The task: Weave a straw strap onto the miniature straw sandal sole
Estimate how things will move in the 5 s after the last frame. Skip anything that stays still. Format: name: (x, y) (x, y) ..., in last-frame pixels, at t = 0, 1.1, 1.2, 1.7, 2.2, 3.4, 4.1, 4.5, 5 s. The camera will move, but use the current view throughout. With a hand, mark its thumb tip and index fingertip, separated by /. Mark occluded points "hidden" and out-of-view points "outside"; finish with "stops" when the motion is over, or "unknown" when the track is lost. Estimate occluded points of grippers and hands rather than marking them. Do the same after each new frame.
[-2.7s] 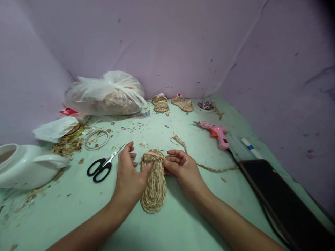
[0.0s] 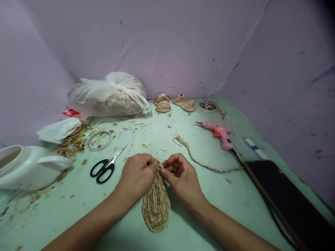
woven straw sandal sole: (157, 197) (158, 177) (158, 178) (164, 179) (154, 185) (161, 188) (161, 193) (160, 195) (160, 179)
left hand: (157, 163)/(157, 173) (159, 171)/(164, 168) (157, 170)/(159, 164) (161, 164)/(165, 169) (160, 169)/(153, 183) (161, 166)/(161, 172) (156, 164)/(151, 171) (158, 166)/(150, 172) (156, 166)/(156, 154)
right hand: (160, 170)/(169, 166) (170, 164)/(168, 149) (167, 167)/(165, 154) (166, 171)/(161, 160) (167, 170)/(164, 159) (160, 169)/(161, 163) (161, 170)/(160, 170) (162, 172)/(160, 172) (166, 161)/(167, 159)

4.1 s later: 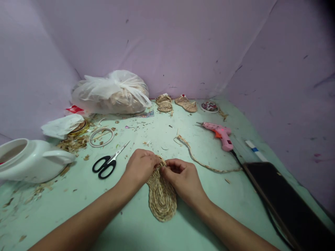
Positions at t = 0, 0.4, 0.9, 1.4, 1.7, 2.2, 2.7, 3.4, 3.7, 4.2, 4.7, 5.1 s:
woven straw sandal sole: (161, 190) (161, 191) (160, 177) (162, 179) (166, 180) (164, 182) (165, 181) (163, 180) stops
braided straw cord: (205, 166) (205, 166) (205, 166) (205, 166) (205, 166) (205, 166) (205, 166) (205, 166) (205, 166) (193, 142) (175, 191) (184, 203)
left hand: (157, 162)/(153, 168) (159, 164)/(152, 169) (157, 164)/(157, 152) (154, 161)/(157, 160) (153, 164)/(156, 162) (151, 164)/(156, 164) (151, 163)/(155, 164) (140, 154)/(142, 150) (134, 153)/(138, 153) (139, 158)/(143, 159) (155, 165)/(157, 160) (161, 174)/(164, 173)
right hand: (161, 168)/(161, 168) (162, 170)/(161, 170) (167, 159)/(168, 157) (172, 159)/(172, 159) (173, 157)/(172, 159) (174, 161)/(172, 163) (172, 163)/(172, 163) (178, 154)/(177, 150) (221, 128)/(217, 129) (190, 143)/(190, 145) (161, 172)/(168, 184) (161, 172)/(161, 184)

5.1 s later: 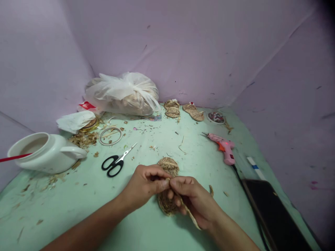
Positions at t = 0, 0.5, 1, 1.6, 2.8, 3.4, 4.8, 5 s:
braided straw cord: (189, 213) (192, 224) (193, 225) (194, 212) (207, 201) (199, 195) (195, 168) (191, 180)
thin white tape roll: (110, 136) (110, 136) (110, 136) (110, 136) (112, 136) (126, 133) (166, 142) (166, 147)
left hand: (169, 183)/(171, 182) (165, 184)/(167, 191) (166, 186)/(164, 193) (121, 152)/(119, 155) (111, 140)/(113, 140) (121, 139)/(124, 141) (160, 150)/(165, 153) (163, 155)/(165, 159)
right hand: (170, 181)/(168, 191) (168, 186)/(167, 198) (166, 189)/(168, 201) (176, 171)/(173, 179) (194, 164)/(194, 169) (190, 164)/(189, 167) (176, 145)/(171, 147) (172, 153)/(168, 156)

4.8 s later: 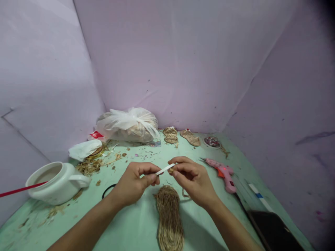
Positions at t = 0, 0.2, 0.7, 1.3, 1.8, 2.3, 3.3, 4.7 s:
braided straw cord: (184, 194) (181, 204) (182, 206) (179, 208) (182, 203) (188, 203) (161, 188) hidden
thin white tape roll: (165, 169) (165, 175) (164, 175) (162, 177) (165, 172) (166, 172) (161, 176) (153, 165)
left hand: (159, 178)/(163, 181) (161, 182)/(163, 187) (161, 180)/(160, 185) (158, 184)/(160, 186) (156, 181)/(162, 181) (154, 179)/(158, 180) (156, 183)/(160, 188) (156, 176)/(161, 185)
right hand: (173, 173)/(168, 175) (169, 180)/(165, 183) (167, 181)/(165, 185) (165, 186)/(163, 188) (173, 179)/(171, 181) (183, 175)/(180, 178) (166, 186)/(160, 190) (170, 174)/(163, 176)

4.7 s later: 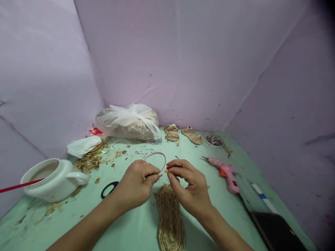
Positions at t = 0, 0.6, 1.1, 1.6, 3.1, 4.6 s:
braided straw cord: hidden (182, 202) (182, 212) (186, 211) (214, 218) hidden
thin white tape roll: (155, 163) (155, 165) (161, 169) (131, 155) (123, 159) (123, 159)
left hand: (158, 175)/(163, 184) (156, 173)/(161, 182) (160, 175)/(162, 184) (138, 157)/(141, 159) (163, 178)/(161, 186) (162, 178)/(159, 192)
right hand: (172, 173)/(165, 175) (171, 175)/(171, 179) (174, 182)/(174, 185) (170, 176)/(171, 179) (166, 181)/(159, 181) (169, 177)/(167, 180)

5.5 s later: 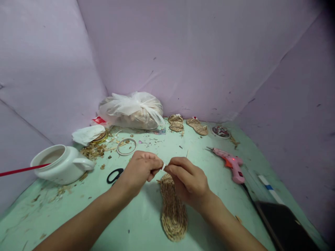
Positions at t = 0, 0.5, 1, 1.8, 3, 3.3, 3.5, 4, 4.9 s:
braided straw cord: hidden (186, 233) (197, 221) (187, 212) (196, 214) (190, 220) (189, 223) (195, 218) (213, 206)
left hand: (163, 164)/(157, 173) (165, 166)/(161, 172) (168, 160)/(163, 170) (169, 167)/(170, 176) (167, 167)/(167, 172) (167, 169)/(167, 177) (165, 170)/(164, 177) (169, 176)/(165, 177) (170, 163)/(164, 168)
right hand: (175, 172)/(163, 172) (168, 172)/(160, 168) (171, 162)/(169, 163) (170, 164)/(171, 161) (170, 169)/(166, 170) (170, 166)/(170, 172) (168, 168)/(173, 180) (168, 173)/(171, 181) (173, 166)/(170, 166)

